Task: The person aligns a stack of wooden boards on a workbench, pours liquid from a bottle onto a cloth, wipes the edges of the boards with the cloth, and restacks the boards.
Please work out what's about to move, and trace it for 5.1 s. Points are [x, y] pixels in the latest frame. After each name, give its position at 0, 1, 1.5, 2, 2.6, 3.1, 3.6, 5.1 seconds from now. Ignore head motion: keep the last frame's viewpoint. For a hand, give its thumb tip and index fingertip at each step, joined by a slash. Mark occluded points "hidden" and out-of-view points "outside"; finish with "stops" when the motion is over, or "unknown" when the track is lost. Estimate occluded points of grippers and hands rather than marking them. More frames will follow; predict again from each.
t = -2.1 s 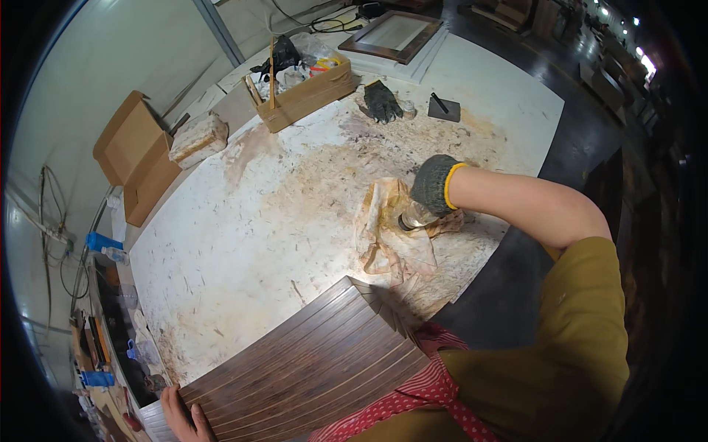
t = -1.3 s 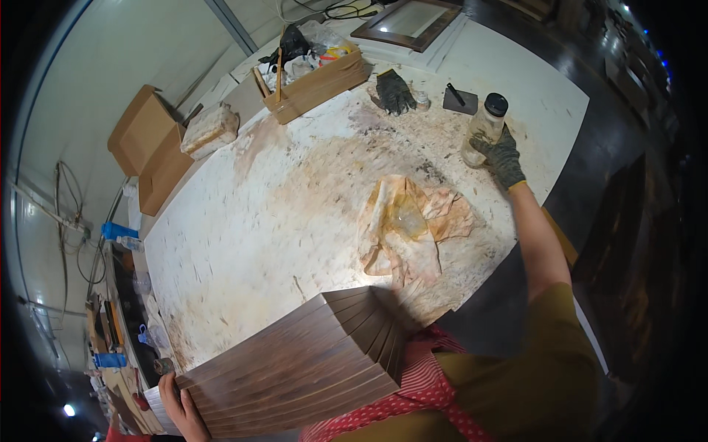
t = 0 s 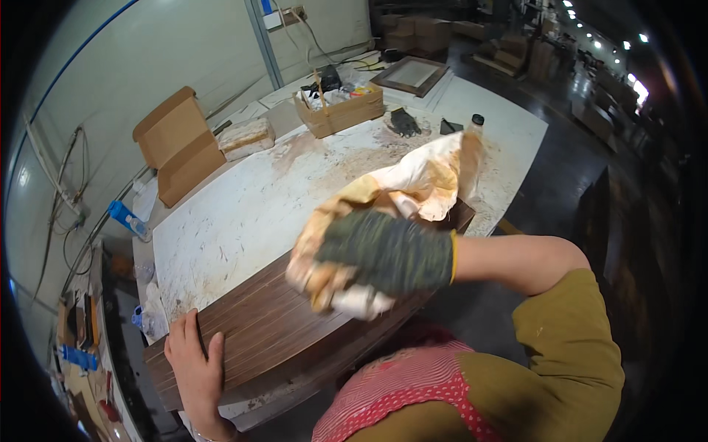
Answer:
stack of dark wooden boards: [308, 320] [294, 308] [292, 316] [295, 299] [286, 307] [278, 314] [279, 327] [290, 301]
stained white cloth: [376, 204] [419, 160] [387, 212] [444, 200] [384, 227] [383, 211] [338, 233] [439, 220]
left hand: [218, 336]/[190, 313] [229, 327]/[202, 306] stops
right hand: [362, 277]/[338, 258] [363, 224]/[352, 208] [338, 238]/[331, 219] [431, 226]/[417, 191] [319, 264]/[308, 231] [331, 242]/[309, 233] [291, 277]/[275, 259] [434, 210]/[427, 196]

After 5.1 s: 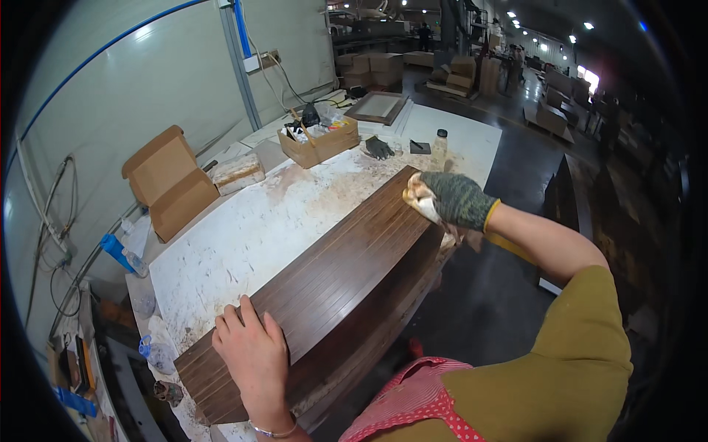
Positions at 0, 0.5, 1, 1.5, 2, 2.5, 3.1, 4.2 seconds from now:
stack of dark wooden boards: [326, 282] [332, 275] [331, 294] [346, 268] [368, 264] [356, 265] [337, 296] [339, 287]
stained white cloth: [431, 204] [445, 199] [402, 218] [443, 183] [439, 182] [437, 192] [315, 262] [328, 231]
left hand: [266, 317]/[242, 300] [269, 318]/[242, 301] [264, 323]/[235, 304] [270, 328]/[243, 300] [419, 225]/[420, 197] [322, 252]/[320, 235] [277, 282]/[270, 291] [293, 292]/[311, 262]
right hand: [427, 195]/[419, 187] [438, 186]/[427, 176] [358, 285]/[338, 263] [434, 156]/[422, 155] [436, 158]/[419, 157] [426, 183]/[410, 167] [311, 277]/[300, 267] [322, 230]/[316, 215]

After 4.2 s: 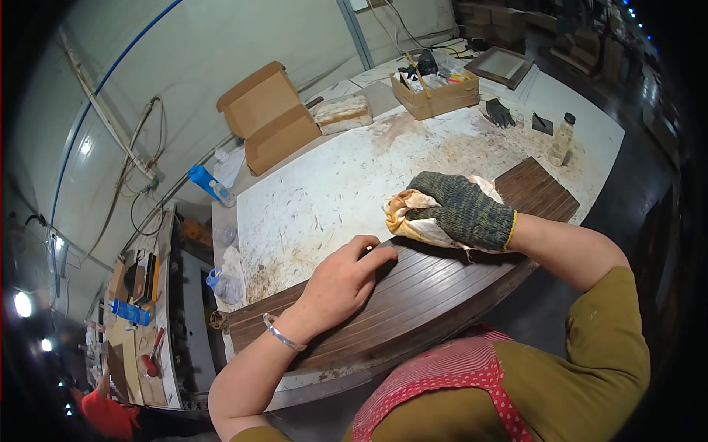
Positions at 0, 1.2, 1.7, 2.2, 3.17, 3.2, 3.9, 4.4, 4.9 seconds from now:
stack of dark wooden boards: [415, 285] [404, 294] [380, 298] [380, 303] [386, 300] [388, 303] [383, 314] [381, 320] [380, 332]
stained white cloth: [420, 219] [354, 268] [358, 267] [355, 298] [320, 314] [327, 310] [279, 338] [296, 333] [295, 334]
left hand: [365, 277]/[393, 250] [285, 315]/[274, 291] [232, 316]/[215, 298] [234, 327]/[248, 309] [241, 320]/[254, 302] [242, 319]/[255, 302] [249, 310]/[262, 294] [250, 310]/[263, 295] [254, 311]/[267, 298]
right hand: [414, 218]/[412, 196] [354, 282]/[342, 254] [359, 275]/[354, 255] [362, 319]/[352, 312] [349, 317]/[325, 306] [356, 317]/[324, 306] [297, 345]/[284, 342] [312, 351]/[291, 345] [316, 361]/[307, 349]

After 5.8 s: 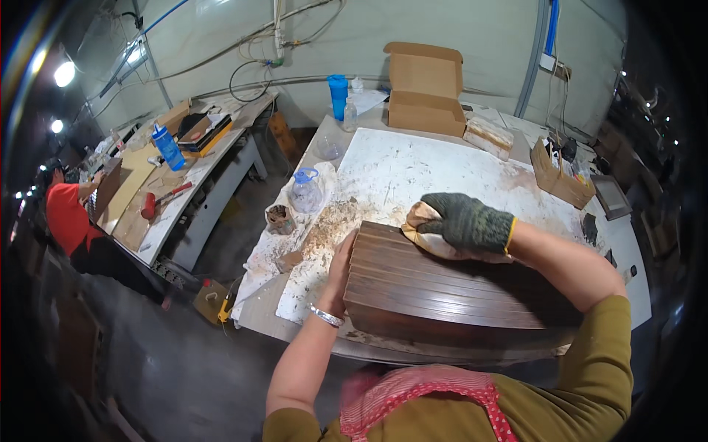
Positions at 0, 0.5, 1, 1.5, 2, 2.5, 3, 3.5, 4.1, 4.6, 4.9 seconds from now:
stack of dark wooden boards: [459, 290] [464, 288] [464, 286] [458, 283] [463, 279] [468, 281] [467, 282] [480, 288] [488, 303] [513, 275] [506, 288]
stained white cloth: [431, 234] [405, 223] [435, 235] [412, 227] [378, 215] [376, 216] [353, 224] [357, 222] [439, 266] [431, 261] [607, 259]
left hand: [352, 233]/[371, 231] [359, 229]/[378, 230] [354, 234]/[372, 234] [353, 235]/[368, 229] [359, 230]/[381, 231] [353, 233]/[374, 232] [351, 233]/[375, 233] [338, 232]/[365, 231] [335, 226]/[361, 226] [322, 229]/[345, 230] [327, 224]/[348, 226]
right hand: [413, 225]/[418, 224] [397, 224]/[386, 210] [429, 253]/[425, 222] [405, 237]/[407, 240] [377, 226]/[386, 228] [376, 223]/[381, 224] [349, 237]/[363, 222] [356, 233]/[368, 229] [452, 293]/[439, 248] [435, 293]/[432, 265] [590, 287]/[592, 277]

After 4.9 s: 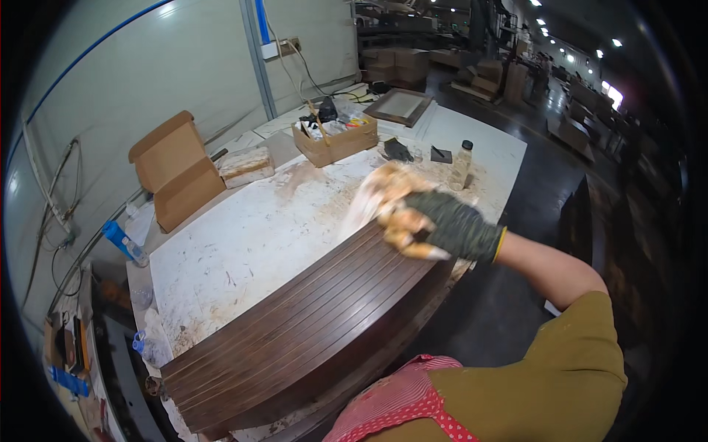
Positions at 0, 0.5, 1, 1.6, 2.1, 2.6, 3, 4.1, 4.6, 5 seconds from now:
stack of dark wooden boards: [326, 309] [323, 310] [319, 304] [385, 249] [397, 238] stops
stained white cloth: [393, 204] [288, 286] [404, 184] [411, 181] [370, 212] [349, 215] [333, 206] [317, 224] [333, 196] [334, 197]
left hand: [175, 375]/[189, 362] [174, 378]/[189, 367] [153, 371]/[169, 366] [275, 314]/[263, 319] [372, 218]/[360, 217] [292, 198]/[300, 212] [256, 195]/[266, 210] [284, 160]/[293, 172] [212, 201]/[221, 215] [223, 217]/[228, 230]
right hand: [395, 248]/[390, 237] [319, 332]/[301, 313] [409, 188]/[399, 173] [413, 164]/[398, 164] [364, 201]/[354, 199] [365, 184]/[353, 189] [384, 140]/[374, 148] [356, 228]/[358, 229] [407, 140]/[399, 141] [418, 146]/[410, 145]

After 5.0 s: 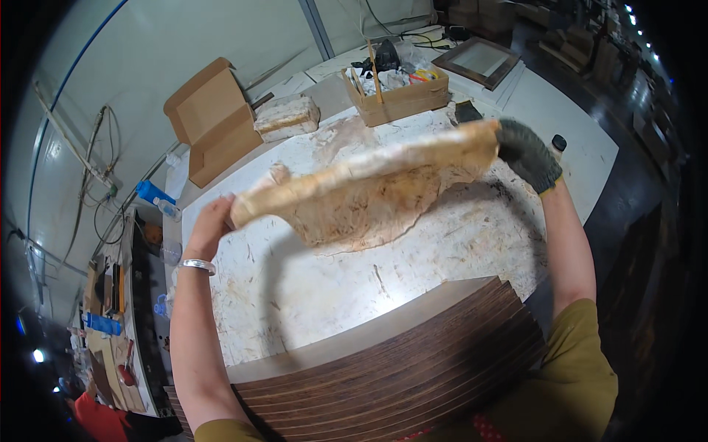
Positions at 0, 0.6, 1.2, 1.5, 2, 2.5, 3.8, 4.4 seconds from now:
stained white cloth: [367, 190] [397, 247] [397, 249] [383, 238] [390, 220] [390, 220] [379, 233] [382, 233]
clear bottle with black cap: [554, 152] [554, 152] [554, 152] [554, 152] [554, 152] [554, 152] [409, 211] [421, 205]
left hand: [233, 197]/[240, 210] [302, 304]/[293, 303] [364, 255]/[367, 227] [358, 233]/[360, 201] [381, 263]/[380, 234] [349, 275]/[326, 247] [367, 254]/[351, 234] [361, 254]/[338, 235]
right hand: [501, 135]/[490, 128] [489, 239]/[492, 230] [432, 269]/[424, 261] [403, 222]/[389, 198] [466, 203]/[465, 191] [544, 171]/[571, 170] [426, 222]/[416, 200] [434, 209]/[432, 198]

